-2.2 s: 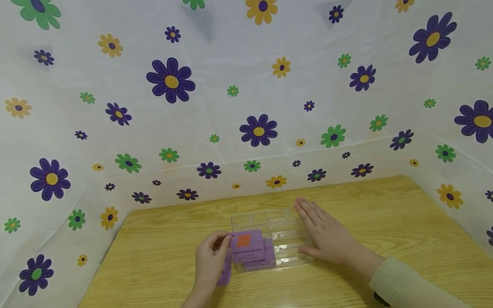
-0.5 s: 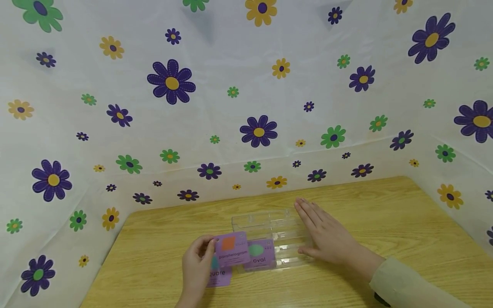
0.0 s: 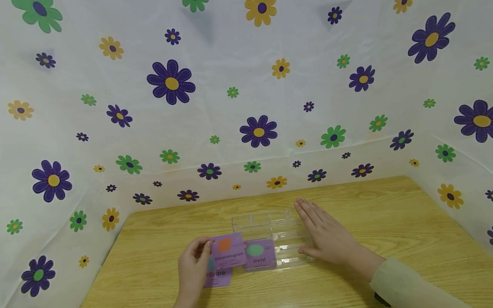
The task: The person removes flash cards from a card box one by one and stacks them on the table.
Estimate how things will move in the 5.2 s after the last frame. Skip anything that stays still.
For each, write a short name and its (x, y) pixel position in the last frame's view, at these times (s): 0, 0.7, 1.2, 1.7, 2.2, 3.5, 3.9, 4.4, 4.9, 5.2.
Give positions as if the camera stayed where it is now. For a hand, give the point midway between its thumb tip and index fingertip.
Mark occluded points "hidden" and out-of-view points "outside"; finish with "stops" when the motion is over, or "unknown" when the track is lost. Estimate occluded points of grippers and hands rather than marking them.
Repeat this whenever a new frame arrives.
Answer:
purple parallelogram flash card: (228, 251) (222, 253) (216, 256) (215, 259) (216, 262) (217, 266) (216, 267) (220, 269) stops
left hand: (207, 235) (200, 237) (195, 239) (194, 242) (194, 245) (196, 247) (196, 247) (196, 246) (198, 244) (200, 243)

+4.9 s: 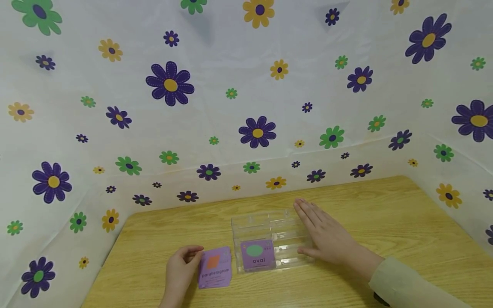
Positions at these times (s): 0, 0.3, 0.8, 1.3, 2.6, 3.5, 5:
left hand: (198, 244) (200, 244) (205, 242) (210, 242) (226, 243) (231, 242) (235, 241)

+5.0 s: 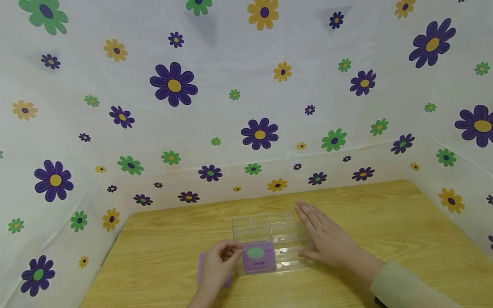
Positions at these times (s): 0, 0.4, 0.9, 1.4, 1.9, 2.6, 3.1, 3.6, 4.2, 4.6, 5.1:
purple oval flash card: (259, 258) (259, 258) (259, 258) (256, 257) (254, 255) (252, 254) (252, 254) (252, 252) (251, 251) stops

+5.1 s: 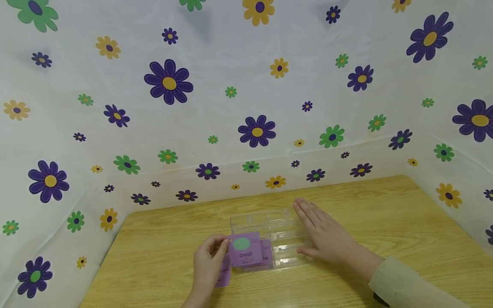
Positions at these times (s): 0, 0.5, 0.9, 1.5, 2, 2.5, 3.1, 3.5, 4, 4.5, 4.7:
purple oval flash card: (246, 249) (241, 250) (237, 252) (228, 252) (223, 253) (219, 254) (216, 256) (214, 257) (213, 260) stops
left hand: (223, 233) (218, 234) (214, 236) (206, 236) (201, 237) (197, 238) (194, 239) (192, 241) (193, 243) stops

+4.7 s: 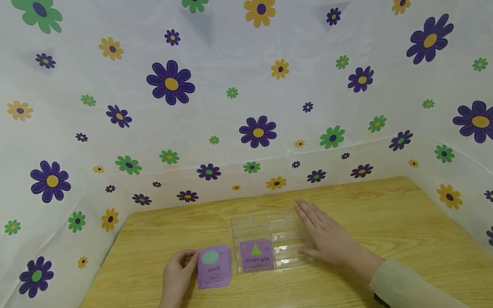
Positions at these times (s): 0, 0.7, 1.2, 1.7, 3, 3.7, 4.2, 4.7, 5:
left hand: (193, 248) (194, 248) (194, 248) (193, 247) (199, 244) (204, 243) (209, 241) (214, 240) (219, 241)

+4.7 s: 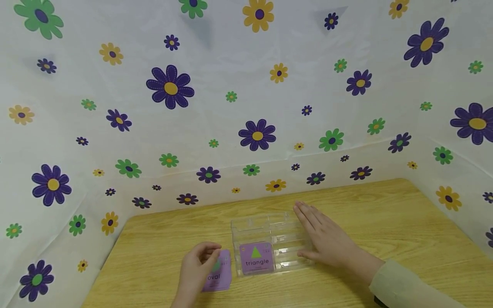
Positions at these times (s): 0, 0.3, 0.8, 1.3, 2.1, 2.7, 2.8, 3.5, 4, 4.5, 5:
left hand: (214, 243) (219, 243) (224, 244) (230, 245) (232, 243) (235, 247) (235, 247) (235, 245) (233, 243) stops

